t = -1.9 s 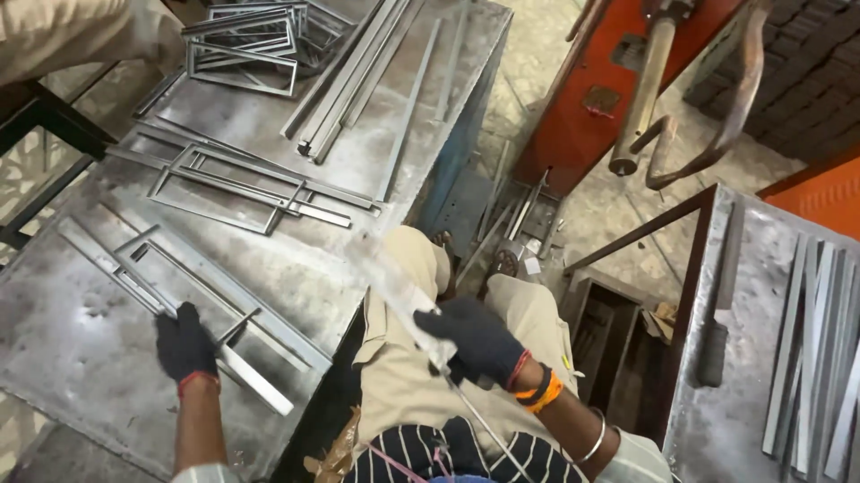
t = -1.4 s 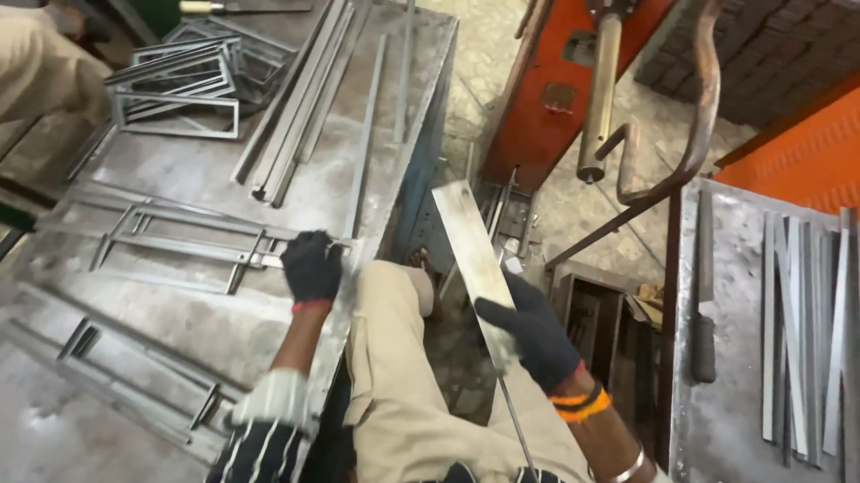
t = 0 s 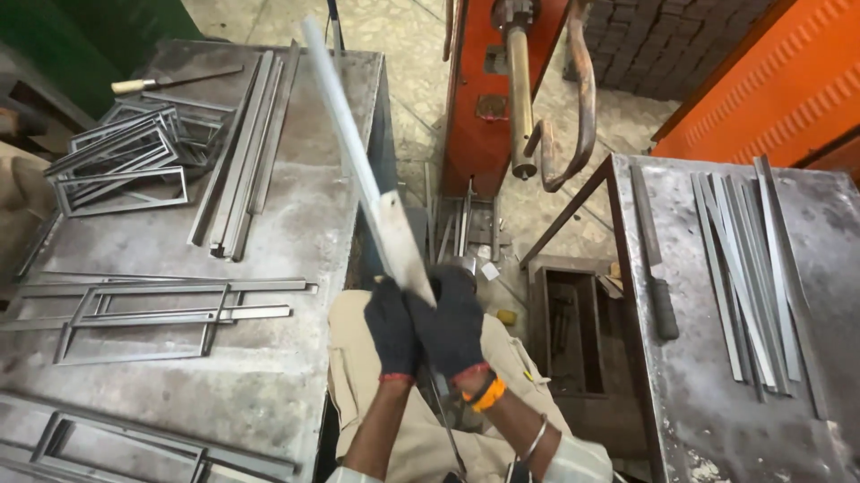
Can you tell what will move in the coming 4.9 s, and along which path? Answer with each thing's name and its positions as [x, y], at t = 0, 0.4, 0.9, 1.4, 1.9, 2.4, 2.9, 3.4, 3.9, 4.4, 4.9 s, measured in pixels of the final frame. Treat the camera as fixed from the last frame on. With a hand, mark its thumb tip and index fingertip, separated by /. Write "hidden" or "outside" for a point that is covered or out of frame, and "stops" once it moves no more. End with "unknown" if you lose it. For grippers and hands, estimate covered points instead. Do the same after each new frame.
flat metal gauge plate with rod: [407, 258] [434, 222] [362, 290] [360, 273] [406, 265] [399, 267] [443, 268] [537, 266] [586, 266] [579, 277] hidden
long metal angle strip: [372, 208] [412, 220] [363, 316] [352, 290] [391, 269] [392, 282] [443, 284] [534, 298] [586, 294] [582, 273] [589, 234]
rectangular metal frame with long rail: [148, 311] [148, 311] [148, 311] [148, 311] [154, 299] [266, 248] [393, 270] [501, 271] [559, 246] [554, 240] [569, 179]
left hand: [390, 286]/[402, 290] [421, 314]/[425, 316] [325, 255]/[350, 256] [269, 249]/[263, 249] [221, 269]/[219, 269] [258, 183]/[244, 145] [356, 193]/[338, 151] [463, 247]/[454, 218] [518, 245]/[504, 192] [517, 255]/[499, 203] [525, 210]/[529, 203]
right hand: [410, 293]/[431, 273] [425, 256]/[440, 225] [396, 316]/[385, 306] [406, 303]/[377, 342] [438, 288]/[410, 323] [426, 314]/[399, 339] [470, 335]/[456, 310] [546, 354]/[517, 329] [592, 329]/[543, 338] [580, 345]/[571, 312] [597, 266]/[580, 234]

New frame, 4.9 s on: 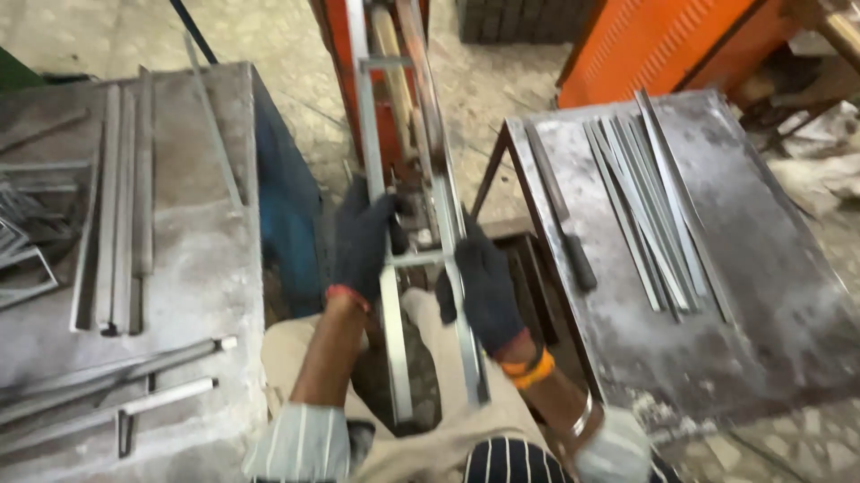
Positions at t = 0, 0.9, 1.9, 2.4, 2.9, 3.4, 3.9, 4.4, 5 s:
flat metal gauge plate with rod: hidden hidden hidden hidden [257, 452] [256, 321] [308, 269] [343, 280] [365, 292]
long metal angle strip: [446, 215] [439, 141] [446, 292] [354, 284] [84, 459] outside outside hidden hidden
rectangular metal frame with long rail: [403, 168] [394, 97] [407, 277] [302, 273] outside outside outside hidden hidden
bunch of long metal strips: [121, 208] [121, 208] [121, 208] [121, 208] [121, 208] [121, 208] [121, 208] [129, 177] [147, 186]
left hand: [393, 200]/[398, 191] [385, 121]/[387, 111] [392, 307]/[392, 278] [307, 302]/[300, 281] outside [159, 440]/[142, 440] [153, 290]/[132, 282] [191, 265]/[151, 264] [187, 269]/[152, 266]
right hand: [466, 241]/[451, 210] [464, 152]/[453, 186] [462, 361]/[454, 346] [361, 312]/[381, 318] [298, 445]/[316, 433] [290, 381]/[275, 381] [306, 295]/[303, 278] [336, 300]/[342, 287] [355, 304]/[361, 289]

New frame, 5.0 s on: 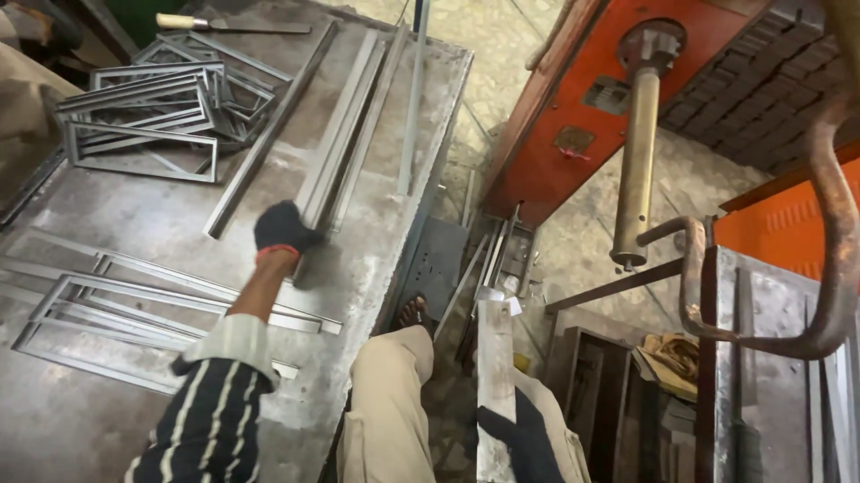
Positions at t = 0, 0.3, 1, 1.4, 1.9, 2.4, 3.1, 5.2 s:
flat metal gauge plate with rod: [496, 386] [520, 386] [505, 393] [510, 395] [473, 372] [543, 311] [439, 363] [475, 331]
long metal angle strip: hidden hidden hidden [365, 165] [412, 285] [525, 290] [423, 362] [465, 351]
bunch of long metal strips: [336, 141] [337, 156] [341, 158] [332, 170] stops
left hand: [321, 235]/[294, 214] [300, 208]/[267, 178] [368, 251]/[352, 238] [353, 247]/[348, 244] [418, 316]/[425, 324] [489, 402]/[492, 401] [397, 288]/[422, 304] unknown
right hand: [484, 399]/[488, 375] [505, 407]/[505, 380] [489, 410]/[493, 385] [496, 417]/[498, 386] [464, 402]/[465, 377] [525, 333]/[546, 306] [474, 455]/[463, 414] [520, 398]/[468, 415]

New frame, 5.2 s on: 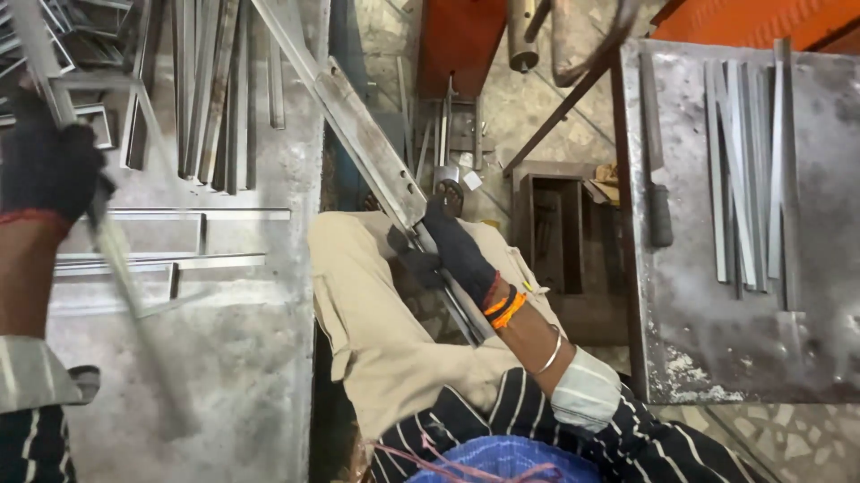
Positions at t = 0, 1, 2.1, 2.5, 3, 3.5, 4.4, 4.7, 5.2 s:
flat metal gauge plate with rod: [376, 150] [439, 178] [608, 218] [612, 179] hidden hidden hidden hidden hidden
long metal angle strip: [374, 172] [446, 185] [644, 249] [645, 219] [623, 211] [647, 139] [631, 65] [590, 217] [592, 252]
rectangular metal frame with long rail: hidden [374, 172] [587, 200] [592, 158] [579, 164] [595, 77] [589, 23] [548, 167] [549, 190]
right hand: [435, 197]/[395, 227] [468, 240]/[459, 268] [606, 294]/[574, 326] [609, 260]/[570, 293] [594, 270]/[563, 312] [609, 191]/[573, 190] [608, 138]/[579, 158] [549, 290]/[536, 264] [555, 309]/[535, 286]

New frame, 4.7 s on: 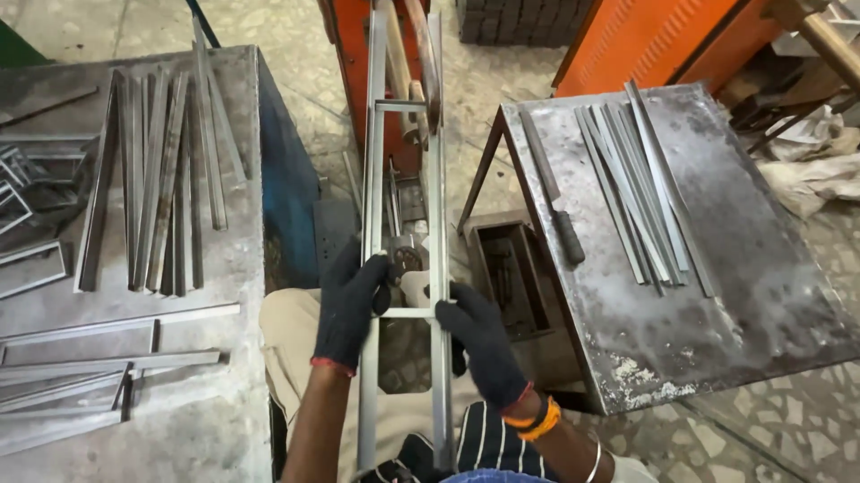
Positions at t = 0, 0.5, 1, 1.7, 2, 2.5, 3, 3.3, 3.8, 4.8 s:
flat metal gauge plate with rod: hidden hidden [303, 340] [270, 310] [317, 268] [369, 282] [360, 291] [350, 297] [387, 282] [641, 282]
long metal angle strip: [439, 241] [441, 266] [224, 299] outside stops
rectangular metal frame with long rail: [403, 212] [404, 229] [182, 315] outside stops
long metal angle strip: [211, 145] [211, 145] [211, 145] [211, 145] [211, 145] [211, 145] [216, 201] [235, 268] [326, 234] [596, 190]
left hand: [381, 255]/[389, 250] [386, 272]/[394, 269] [215, 335]/[217, 333] [116, 442]/[96, 450] [210, 300]/[198, 296] [242, 236]/[225, 218] [241, 291]/[221, 288] [258, 337]/[264, 329] [351, 320]/[352, 321] [574, 287]/[570, 294]
right hand: [442, 310]/[434, 293] [439, 322]/[429, 310] [315, 349]/[345, 346] [303, 337]/[280, 330] [323, 288]/[317, 279] [367, 297]/[367, 285] [361, 304]/[359, 301] [353, 314]/[350, 307] [388, 302]/[380, 288] [626, 294]/[613, 287]

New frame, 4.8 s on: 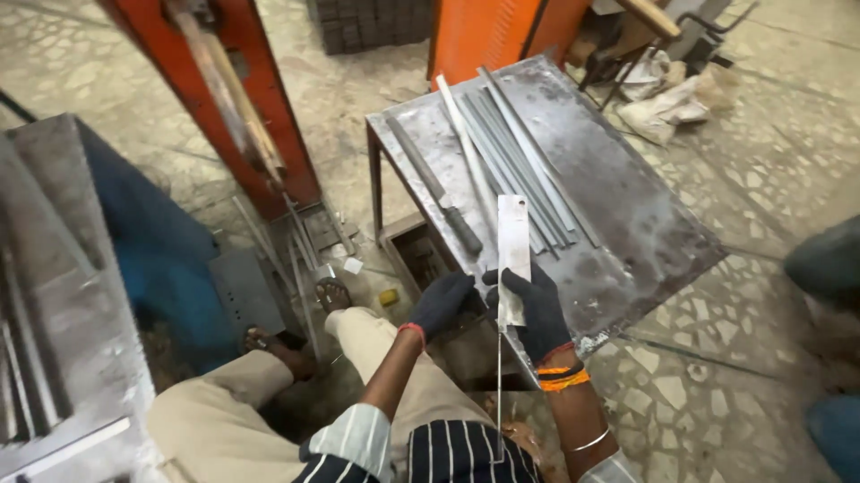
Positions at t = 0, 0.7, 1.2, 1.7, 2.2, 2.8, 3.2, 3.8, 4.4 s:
flat metal gauge plate with rod: [513, 259] [251, 343] [250, 345] [235, 345] [231, 347] [234, 349] [226, 346] [155, 294] [170, 301]
long metal angle strip: outside outside [30, 289] [39, 288] stops
long metal angle strip: hidden hidden hidden hidden outside [71, 274] [87, 357] [116, 264] [146, 304]
left hand: [466, 276]/[468, 282] [140, 344]/[136, 342] [74, 392]/[66, 398] [107, 371]/[64, 371] [63, 375]/[58, 375] [133, 357]/[128, 362] [117, 385]/[137, 372] [209, 359]/[235, 359] [162, 294]/[183, 285]
right hand: [502, 275]/[492, 270] [253, 353]/[252, 348] [248, 357]/[248, 354] [232, 361]/[224, 343] [227, 362]/[221, 349] [232, 360]/[227, 349] [227, 364]/[223, 352] [176, 332]/[187, 296] [206, 336]/[203, 305]

